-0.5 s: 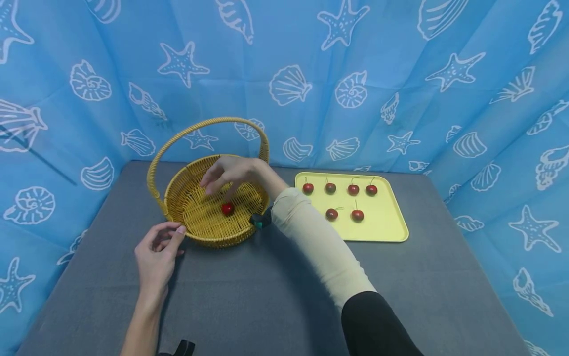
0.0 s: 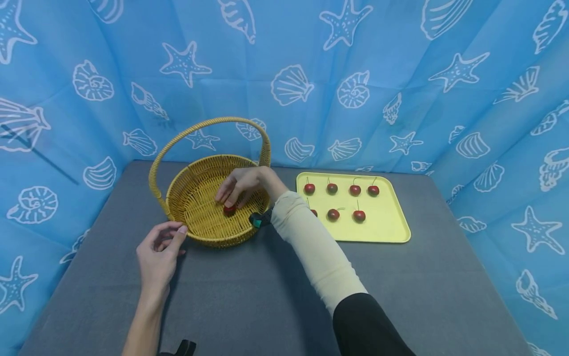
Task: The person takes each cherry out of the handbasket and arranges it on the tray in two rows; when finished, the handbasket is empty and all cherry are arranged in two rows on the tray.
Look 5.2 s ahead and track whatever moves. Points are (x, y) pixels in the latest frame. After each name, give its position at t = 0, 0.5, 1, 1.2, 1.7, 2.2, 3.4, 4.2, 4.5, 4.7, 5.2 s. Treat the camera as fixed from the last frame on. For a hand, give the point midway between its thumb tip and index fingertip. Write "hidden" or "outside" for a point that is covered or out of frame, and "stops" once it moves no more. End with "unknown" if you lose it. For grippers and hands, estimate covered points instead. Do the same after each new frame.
red cherry: (229, 210) (228, 208) (224, 202) (224, 196) (247, 189) (293, 183) (374, 199) (380, 205) (380, 209) (378, 212) hidden
right hand: (227, 202) (232, 211) (227, 204) (227, 197) (251, 190) (299, 184) (377, 200) (381, 207) (382, 211) (381, 213) unknown

